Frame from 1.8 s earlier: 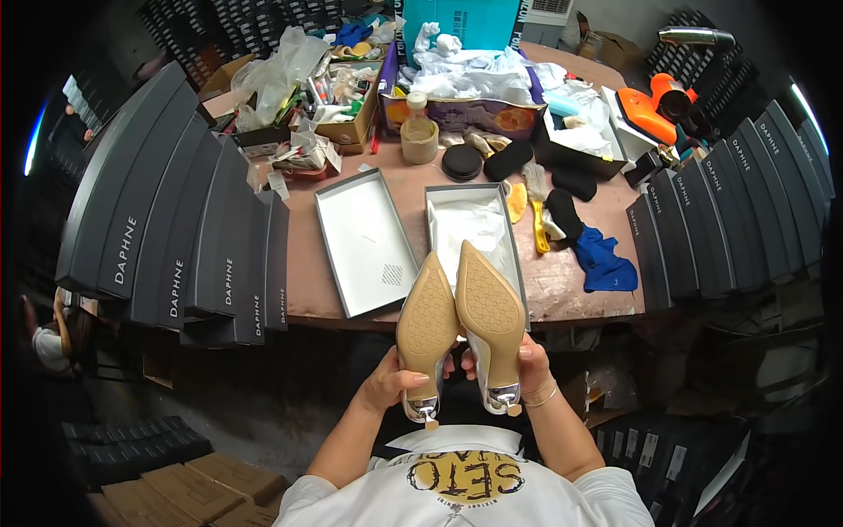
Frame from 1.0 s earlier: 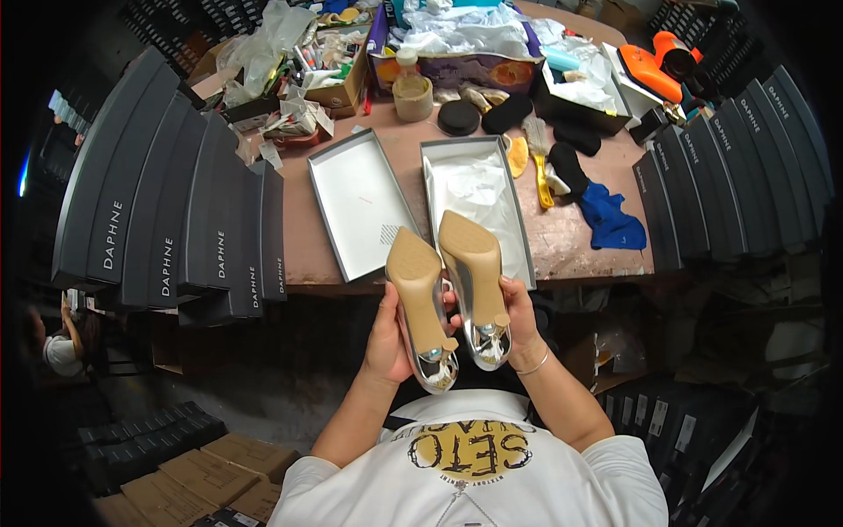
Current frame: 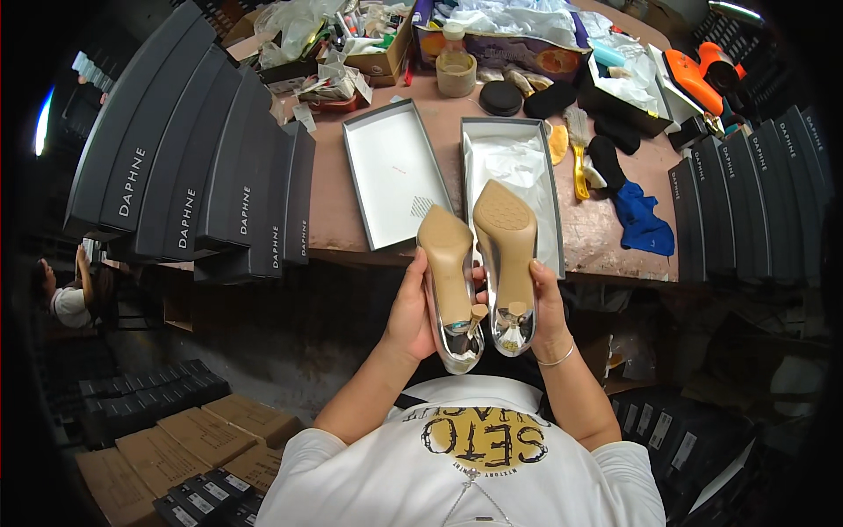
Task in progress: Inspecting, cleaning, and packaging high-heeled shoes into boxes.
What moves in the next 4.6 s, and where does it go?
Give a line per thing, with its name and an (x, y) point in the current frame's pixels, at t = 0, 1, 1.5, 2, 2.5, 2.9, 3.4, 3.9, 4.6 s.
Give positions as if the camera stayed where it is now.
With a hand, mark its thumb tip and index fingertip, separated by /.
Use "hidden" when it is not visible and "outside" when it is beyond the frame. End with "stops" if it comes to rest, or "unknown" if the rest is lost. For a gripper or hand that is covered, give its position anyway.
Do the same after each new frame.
silver high-heeled shoe: (450, 286) (404, 248) (418, 216) (398, 196) (379, 182) (387, 186) (385, 174) (385, 155) (385, 155)
silver high-heeled shoe: (507, 265) (526, 198) (503, 177) (503, 177) (503, 177) (503, 177) (503, 177) (536, 197) (501, 268)
black cloth: (607, 162) (607, 162) (623, 142) (499, 228) (557, 202) (598, 185) (591, 150) (604, 169) (604, 169)
small white rag: (593, 175) (593, 175) (559, 216) (509, 271) (509, 275) (556, 208) (599, 132) stops
left hand: (418, 245)/(468, 246) (375, 222)/(421, 210) (415, 207)/(437, 207) (396, 206)/(430, 198) (374, 191)/(401, 193) (388, 187)/(403, 191) (384, 180)/(397, 188) (420, 208)/(407, 182) (442, 217)/(454, 206)
right hand: (533, 260)/(489, 256) (538, 195)/(514, 190) (617, 162)/(624, 147) (516, 243)/(500, 229) (536, 305)/(534, 258) (607, 196)/(604, 181) (588, 161)/(601, 141) (577, 241)/(549, 221) (573, 303)/(523, 274)

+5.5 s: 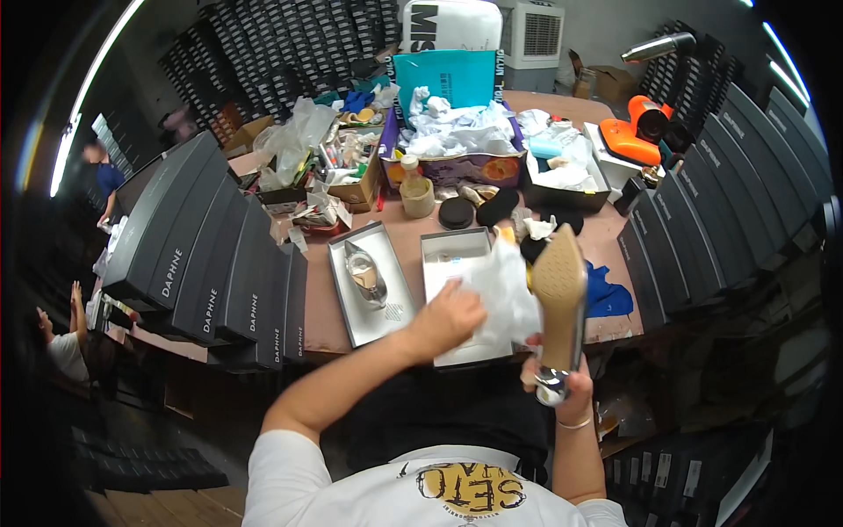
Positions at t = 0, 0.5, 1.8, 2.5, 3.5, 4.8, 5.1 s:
silver high-heeled shoe: (364, 274) (364, 274) (364, 274) (364, 274) hidden (364, 269) (395, 276)
silver high-heeled shoe: (560, 310) (513, 340) hidden hidden hidden hidden hidden
white dust bag: (498, 292) (480, 356) (497, 325) (437, 321) (530, 268) (458, 298) (458, 298)
white dust bag: hidden hidden hidden hidden (435, 262) (353, 371) (368, 357)
left hand: (465, 327)/(472, 318) (468, 326)/(476, 298) (484, 376)/(508, 359) (415, 352)/(417, 337) (404, 221)/(415, 221) (347, 387)/(347, 373) (347, 343)/(343, 333)
right hand: (572, 376)/(542, 329) (535, 369)/(510, 346) (506, 343)/(502, 320) (417, 372)/(423, 336) (506, 300)/(516, 279) (374, 312)/(372, 281) (423, 311)/(422, 297)

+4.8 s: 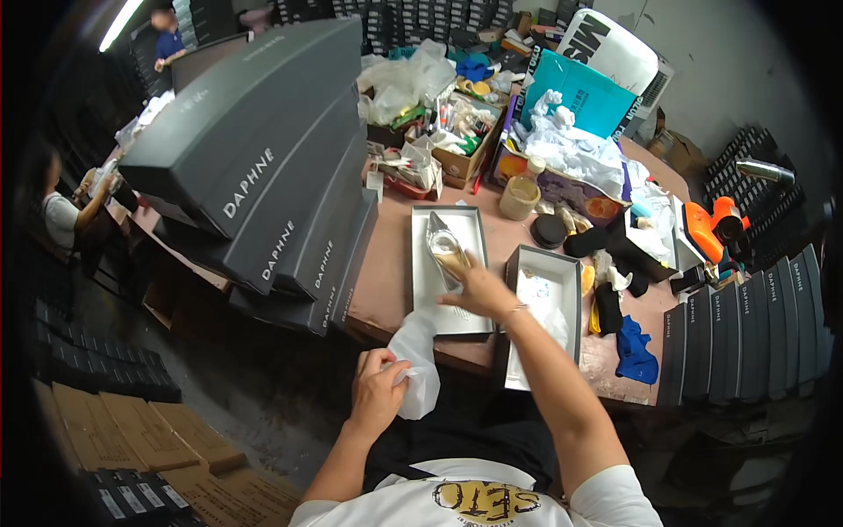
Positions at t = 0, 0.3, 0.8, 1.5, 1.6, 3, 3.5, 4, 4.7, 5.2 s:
silver high-heeled shoe: (448, 250) (492, 279) (534, 355) hidden hidden hidden hidden hidden hidden hidden
gray shoebox lid: (450, 270) (450, 270) (450, 270) (450, 270) (450, 270) (450, 270) (450, 270) (450, 270) (543, 264) (558, 329)
white dust bag: (415, 362) (436, 350) (477, 297) (540, 323) (541, 323) (531, 322) (533, 320) (543, 314) (542, 339) (530, 335)
left hand: (401, 376)/(408, 362) (418, 329)/(417, 316) (474, 322)/(488, 313) (546, 406)/(575, 395) (550, 418)/(580, 407) (500, 333)/(510, 308) (520, 338)/(526, 334) (524, 334)/(531, 328) (491, 300)/(503, 310) (508, 338)/(498, 310)
right hand: (451, 303)/(458, 269) (523, 329)/(519, 312) (562, 370)/(541, 357) (552, 362)/(540, 334) (543, 360)/(536, 331) (545, 325)/(560, 299) (555, 305)/(549, 285) (560, 313)/(561, 293) (582, 361)/(599, 339) (564, 344)/(565, 336)

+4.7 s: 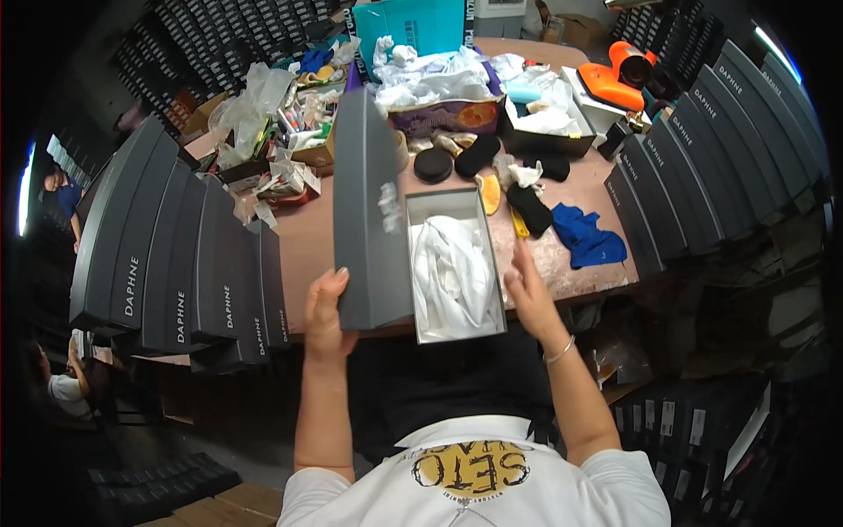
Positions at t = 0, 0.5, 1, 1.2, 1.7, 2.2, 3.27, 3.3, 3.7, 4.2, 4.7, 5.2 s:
silver high-heeled shoe: hidden hidden hidden hidden hidden (346, 248) (455, 366) (453, 365) (482, 323) (457, 289) (406, 334) (401, 344)
gray shoebox lid: (369, 211) (456, 255) (306, 263) (335, 276) stops
white dust bag: (453, 273) (450, 271) (448, 270) (454, 255) (394, 276) (400, 308) (361, 329) (352, 327) (363, 271) (307, 270) (321, 280) (321, 280)
left hand: (344, 270)/(364, 272) (419, 288)/(403, 265) (332, 301)/(318, 263) (370, 300)/(349, 265) (393, 324)/(417, 304) (363, 325)/(382, 305) (275, 263)/(294, 259) (267, 257)/(285, 253) (279, 218)/(282, 218) (341, 307)/(335, 297) (368, 324)/(355, 293) (392, 337)/(356, 303)
right hand: (505, 275)/(521, 242) (484, 265)/(491, 254) (460, 264)/(464, 241) (473, 240)/(475, 235) (442, 257)/(451, 227) (445, 391)/(446, 379) (466, 383)/(475, 374) (466, 381)/(483, 376) (513, 338)/(528, 342) (525, 312)/(512, 320) (472, 365)/(471, 372) (464, 373)/(469, 380)

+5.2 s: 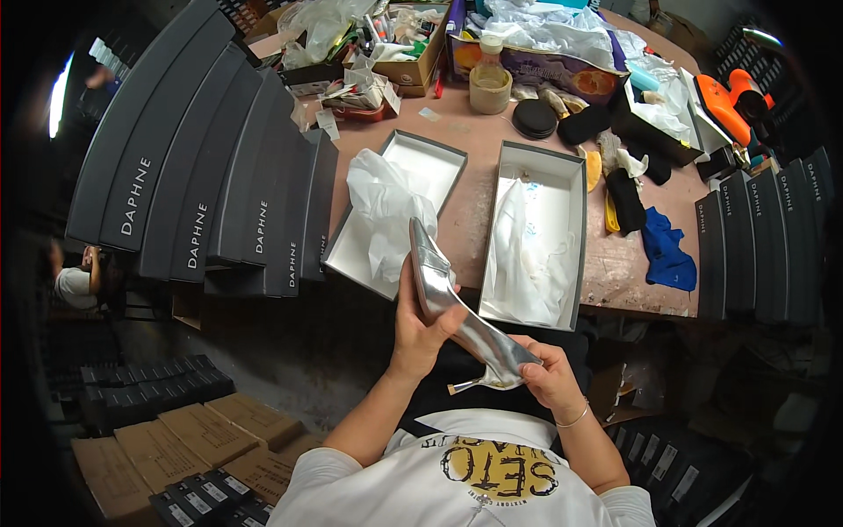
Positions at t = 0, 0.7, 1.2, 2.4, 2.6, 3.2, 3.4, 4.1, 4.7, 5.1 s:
silver high-heeled shoe: (465, 316) (455, 314) (454, 296) (491, 273) (553, 279) (549, 288) (548, 279) (551, 285) (536, 313) (536, 288)
white dust bag: (387, 211) (387, 211) (387, 211) (387, 211) (387, 211) (387, 211) (377, 214) (433, 185) (482, 202) (491, 207)
left hand: (463, 311)/(423, 253) (438, 302)/(409, 258) (421, 293)/(407, 258) (489, 315)/(467, 272) (456, 308)/(450, 283) (355, 242)/(362, 227) (364, 244)/(381, 224) (382, 179)/(358, 153) (475, 242)/(478, 222) (497, 214)/(504, 195)
right hand: (522, 367)/(522, 374) (514, 377)/(519, 383) (497, 380)/(512, 375) (484, 393)/(509, 323) (548, 355)/(551, 323) (556, 370)/(554, 329) (555, 368)/(553, 322) (572, 366)/(558, 321) (578, 356)/(549, 315) (607, 307)/(566, 302)

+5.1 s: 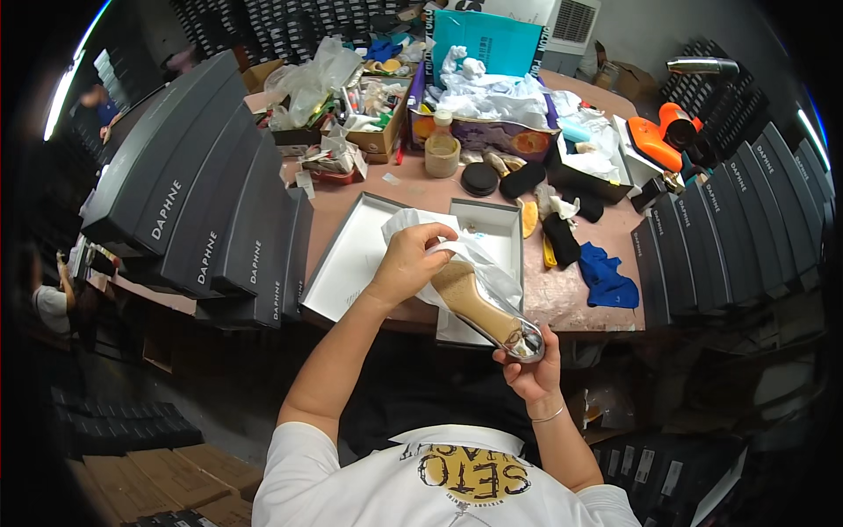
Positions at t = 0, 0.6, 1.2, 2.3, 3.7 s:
gray shoebox base: (486, 263) (486, 263) (486, 263) (486, 263) (502, 320)
gray shoebox lid: (358, 261) (358, 261) (358, 261) (370, 235) (509, 286)
white dust bag: (441, 248) (512, 265) (398, 294) (480, 272) hidden
left hand: (446, 252)/(451, 238) (522, 357)/(547, 339) (399, 312)/(395, 296) (373, 279)/(368, 272) (460, 299)/(488, 295)
right hand: (547, 322)/(510, 321) (529, 290)/(515, 273) (420, 383)/(410, 360) (493, 311)/(514, 278) (520, 344)/(574, 299)

